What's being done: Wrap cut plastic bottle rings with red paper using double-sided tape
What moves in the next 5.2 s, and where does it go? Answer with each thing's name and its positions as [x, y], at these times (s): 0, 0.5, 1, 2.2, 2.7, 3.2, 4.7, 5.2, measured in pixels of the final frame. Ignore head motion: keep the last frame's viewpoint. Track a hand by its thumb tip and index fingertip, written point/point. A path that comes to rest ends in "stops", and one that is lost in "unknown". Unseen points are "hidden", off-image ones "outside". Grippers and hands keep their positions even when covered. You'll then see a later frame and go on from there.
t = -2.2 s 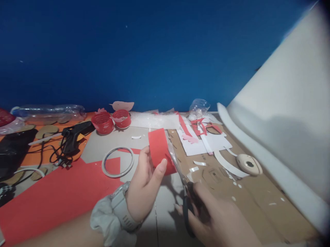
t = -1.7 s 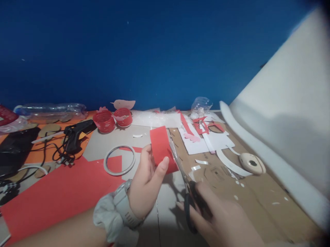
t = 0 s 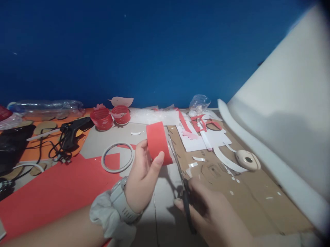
plastic bottle ring wrapped in red paper: [158, 145] [158, 144] [156, 144] hidden hidden [170, 177] [167, 179] [166, 170]
black-handled scissors: [182, 178] [184, 180] [185, 181] [196, 165] [189, 180] [189, 180] [193, 181] [204, 149]
right hand: [180, 198]/[191, 205] [182, 203]/[192, 209] [184, 201]/[191, 207] [205, 176]/[205, 172] [197, 185]/[202, 183] [197, 184]/[201, 186] [200, 183]/[204, 185] [212, 161]/[213, 154]

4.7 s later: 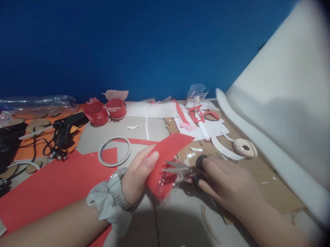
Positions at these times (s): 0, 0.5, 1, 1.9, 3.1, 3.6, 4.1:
plastic bottle ring wrapped in red paper: [163, 169] [162, 161] [162, 154] [154, 147] [155, 151] [158, 151] [153, 150]
black-handled scissors: [191, 170] [201, 139] [197, 143] [196, 140] [178, 134] stops
right hand: [197, 172]/[201, 174] [210, 150]/[210, 144] [216, 151]/[209, 143] [213, 149]/[208, 139] [163, 188]/[152, 168] unknown

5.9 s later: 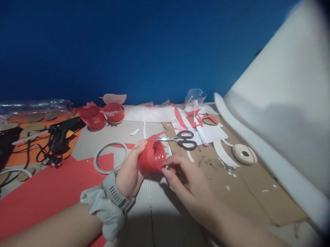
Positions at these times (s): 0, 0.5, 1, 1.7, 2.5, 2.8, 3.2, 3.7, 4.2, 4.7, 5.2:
plastic bottle ring wrapped in red paper: [153, 156] [161, 155] [161, 155] [160, 155] [158, 157] [156, 154] [156, 155] [154, 157] stops
left hand: [147, 141]/[155, 142] [156, 150]/[160, 145] [161, 153]/[164, 145] [159, 155]/[165, 146] [162, 155]/[167, 147] [158, 152]/[162, 144] [156, 155]/[161, 146] [147, 141]/[161, 143] [146, 140]/[159, 143] [145, 141]/[157, 142] [149, 145]/[155, 142]
right hand: [164, 170]/[162, 169] [164, 170]/[163, 170] [166, 166]/[171, 180] [167, 165]/[176, 181] [165, 169]/[176, 182] [162, 173]/[172, 184] [162, 174]/[170, 184] [161, 170]/[160, 176] [159, 171]/[158, 178] [174, 157]/[171, 151] [167, 158]/[158, 147]

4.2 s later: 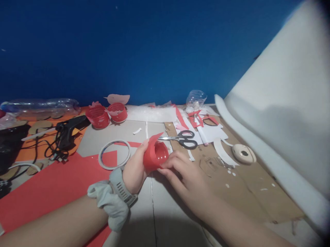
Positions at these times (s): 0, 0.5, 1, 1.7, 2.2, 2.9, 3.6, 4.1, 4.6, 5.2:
plastic bottle ring wrapped in red paper: [156, 154] [154, 155] [154, 155] [156, 160] [156, 156] [158, 158] [161, 150] [169, 157] stops
right hand: [161, 167]/[160, 174] [176, 154]/[173, 148] [169, 155]/[161, 145] [172, 154]/[163, 146] [172, 154]/[163, 146] [176, 157]/[169, 150] [170, 162]/[163, 162] [173, 154]/[171, 166] [172, 154]/[173, 166] [170, 155]/[173, 168]

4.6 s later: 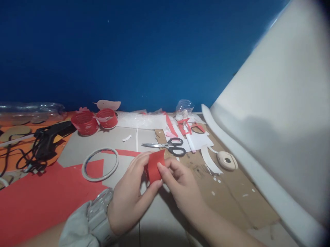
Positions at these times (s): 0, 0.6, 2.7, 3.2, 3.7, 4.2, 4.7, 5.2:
plastic bottle ring wrapped in red paper: [156, 168] [155, 168] [161, 170] [144, 156] [151, 163] [153, 161] stops
left hand: [158, 177]/[156, 156] [158, 180]/[152, 151] [162, 182]/[149, 145] [144, 159]/[127, 136] [152, 174]/[145, 144] [148, 170]/[141, 144] [151, 172]/[144, 144] [146, 166]/[144, 145]

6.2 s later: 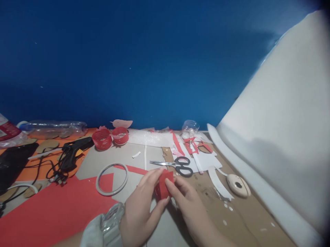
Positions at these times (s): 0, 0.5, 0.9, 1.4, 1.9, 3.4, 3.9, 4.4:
left hand: [164, 194]/[163, 169] [163, 195]/[159, 164] [162, 195]/[156, 163] [166, 196]/[156, 162] [164, 197]/[159, 163] [167, 204]/[159, 163] [166, 203]/[159, 163] [166, 203]/[161, 165]
right hand: [165, 177]/[164, 188] [165, 179]/[161, 185] [166, 178]/[162, 187] [168, 178]/[162, 185] [166, 179]/[162, 186] [167, 180]/[158, 180] [167, 180]/[158, 181] [168, 179]/[162, 188]

